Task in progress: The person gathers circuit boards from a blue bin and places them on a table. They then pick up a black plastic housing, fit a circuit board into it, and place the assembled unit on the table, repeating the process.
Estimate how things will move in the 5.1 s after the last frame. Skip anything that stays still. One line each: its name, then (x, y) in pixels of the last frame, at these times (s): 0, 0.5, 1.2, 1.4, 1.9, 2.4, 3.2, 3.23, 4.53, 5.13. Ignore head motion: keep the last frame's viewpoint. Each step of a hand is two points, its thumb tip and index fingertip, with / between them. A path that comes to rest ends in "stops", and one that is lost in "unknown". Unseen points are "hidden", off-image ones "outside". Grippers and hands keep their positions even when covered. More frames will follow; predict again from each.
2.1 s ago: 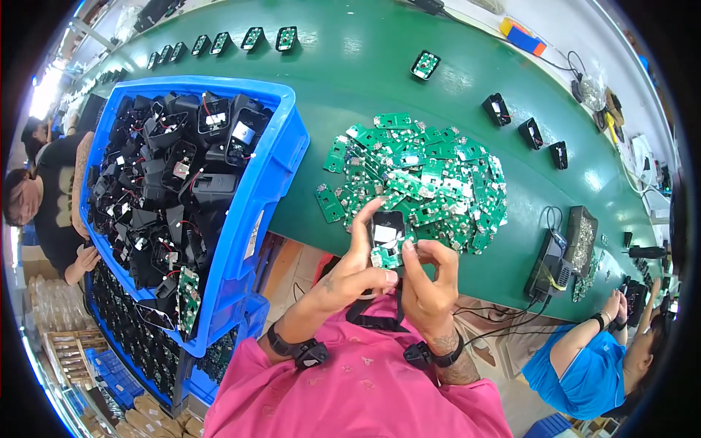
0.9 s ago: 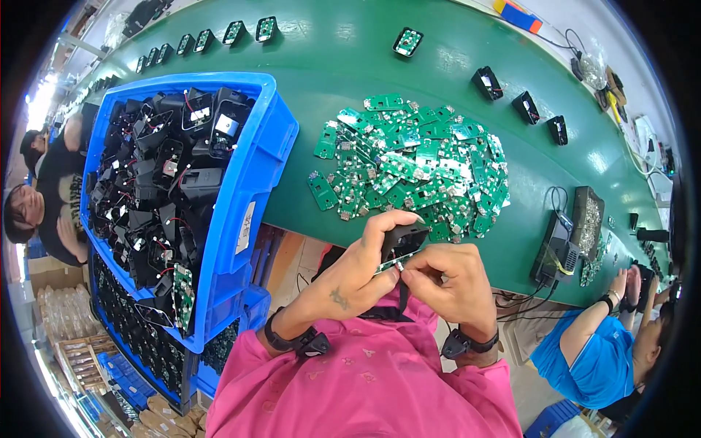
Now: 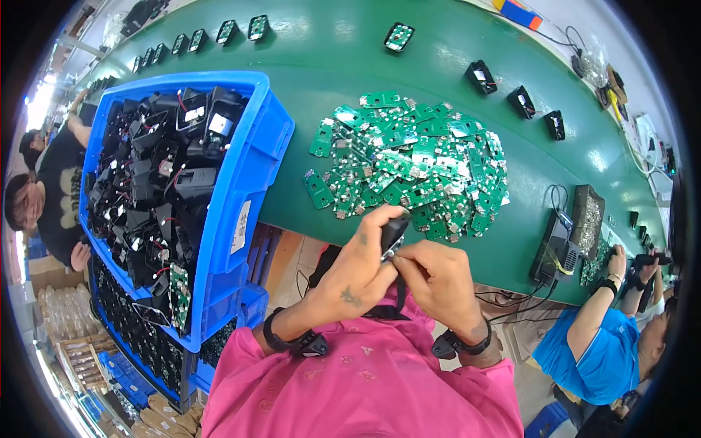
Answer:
black plastic housing: (393, 232) (399, 221) (434, 218) (428, 216) (423, 226) (423, 225) (413, 218) (414, 217) (312, 14) (312, 14)
green circuit board: (391, 251) (418, 253) (431, 255) (429, 250) (426, 232) (422, 225) (412, 220) (412, 219) (312, 11) (312, 11)
black plastic housing: (481, 77) (481, 77) (481, 77) (481, 77) (481, 77) (481, 77) (481, 77) (481, 77) (459, 69) (449, 121)
left hand: (388, 266)/(393, 211) (376, 228)/(379, 202) (416, 265)/(422, 224) (414, 249)/(419, 218) (402, 247)/(414, 207) (405, 236)/(416, 203) (400, 226)/(411, 198) (401, 225)/(411, 196) (462, 87)/(439, 44) (458, 149)/(433, 102)
right hand: (403, 259)/(404, 257) (406, 262)/(404, 263) (421, 247)/(423, 254) (421, 254)/(424, 261) (424, 234)/(438, 252) (423, 226)/(427, 217) (416, 220)/(418, 198) (416, 219)/(418, 197) (490, 183)/(493, 163) (460, 135)/(468, 132)

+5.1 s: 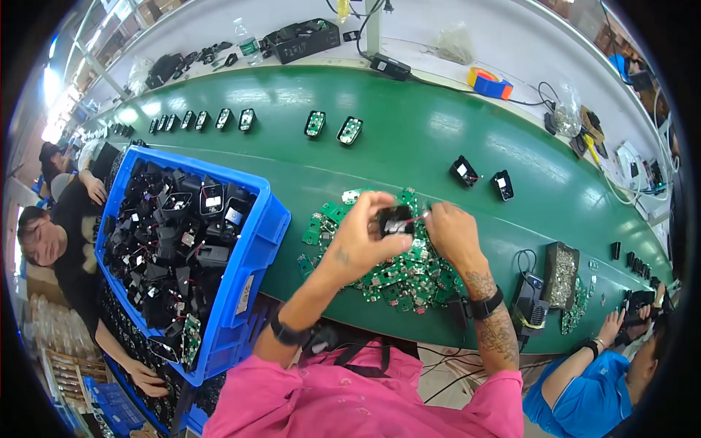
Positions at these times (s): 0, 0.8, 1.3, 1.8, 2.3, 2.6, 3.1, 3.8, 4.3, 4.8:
black plastic housing: (394, 222) (414, 282) (395, 270) (390, 278) (393, 271) (402, 276) (398, 275) stops
green circuit board: hidden (448, 286) (444, 284) (448, 281) (433, 283) (408, 288) (393, 289) stops
left hand: (410, 239)/(396, 199) (417, 310)/(415, 247) (395, 295)/(398, 238) (391, 304)/(398, 248) (401, 297)/(389, 246) (401, 308)/(405, 258) (393, 297)/(392, 261) (388, 305)/(389, 261) (388, 306)/(387, 261) (385, 303)/(383, 260)
right hand: (429, 219)/(438, 215) (438, 286)/(419, 278) (449, 277)/(437, 284) (456, 273)/(441, 277) (428, 286)/(420, 289) (421, 287)/(417, 290) (410, 295)/(405, 287) (406, 305)/(409, 305) (411, 297)/(413, 293) (400, 307)/(402, 306)

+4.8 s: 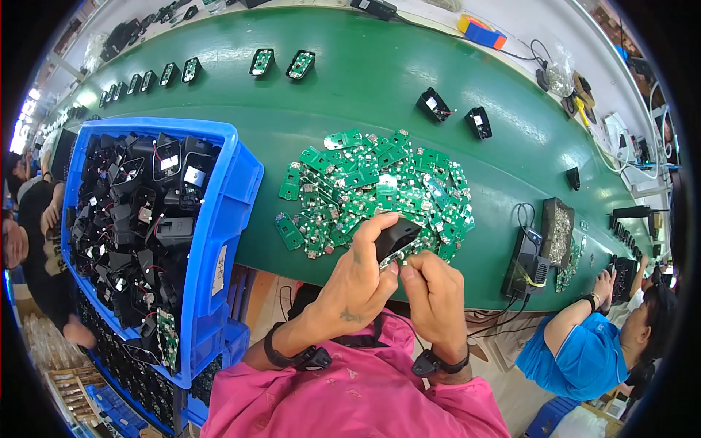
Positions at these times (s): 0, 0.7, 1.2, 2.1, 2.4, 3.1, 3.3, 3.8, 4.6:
black plastic housing: (396, 237) (408, 251) (405, 250) (395, 238) (395, 227) (389, 235) (392, 241) (386, 233) (355, 202)
green circuit board: (399, 255) (414, 263) (407, 264) (389, 245) (394, 254) (385, 242) (390, 243) (385, 237) (354, 202)
left hand: (387, 267)/(385, 216) (391, 282)/(407, 229) (393, 278)/(402, 228) (389, 266)/(394, 224) (387, 252)/(391, 220) (377, 251)/(387, 218) (377, 246)/(383, 217) (379, 242)/(383, 214) (339, 198)/(348, 190)
right hand: (406, 270)/(408, 269) (413, 276)/(416, 277) (411, 273)/(414, 278) (398, 251)/(399, 256) (403, 262)/(408, 271) (404, 243)/(409, 255) (402, 237)/(404, 221) (394, 232)/(393, 207) (384, 233)/(393, 183)

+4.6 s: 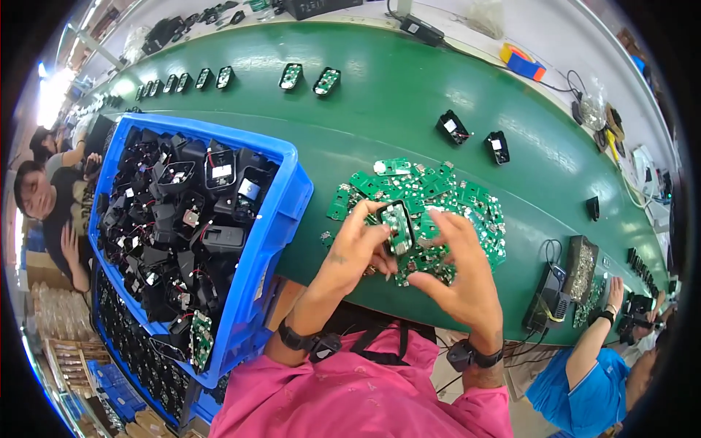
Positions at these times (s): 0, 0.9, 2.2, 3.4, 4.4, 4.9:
black plastic housing: (396, 227) (393, 103) stops
green circuit board: (395, 227) (393, 101) stops
black plastic housing: (452, 128) (445, 120) (294, 304) (395, 260) (422, 260) (424, 260)
green circuit board: hidden hidden (322, 255) (416, 274) stops
left hand: (386, 224)/(393, 217) (362, 256)/(361, 233) (322, 316)/(321, 283) (413, 300)/(407, 233) (423, 285)/(421, 248) (420, 286)/(421, 245)
right hand: (425, 262)/(438, 216) (445, 140)/(459, 119) (346, 271)/(338, 243) (435, 269)/(430, 282) (422, 288)/(418, 274) (424, 288)/(420, 281)

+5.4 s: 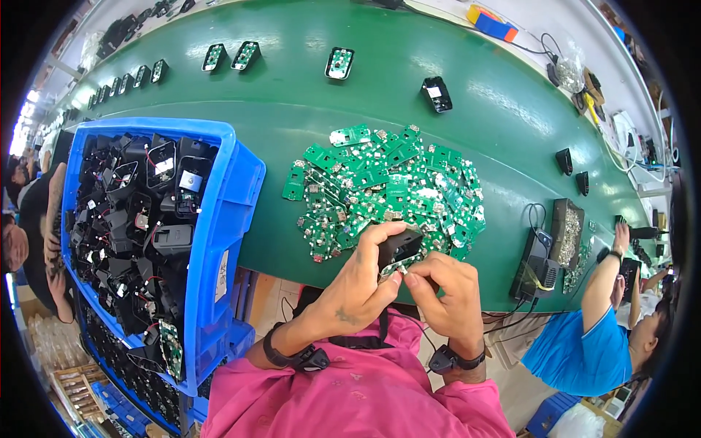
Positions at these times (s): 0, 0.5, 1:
left hand: (394, 276)/(394, 224) (393, 280)/(397, 235) (400, 284)/(404, 235)

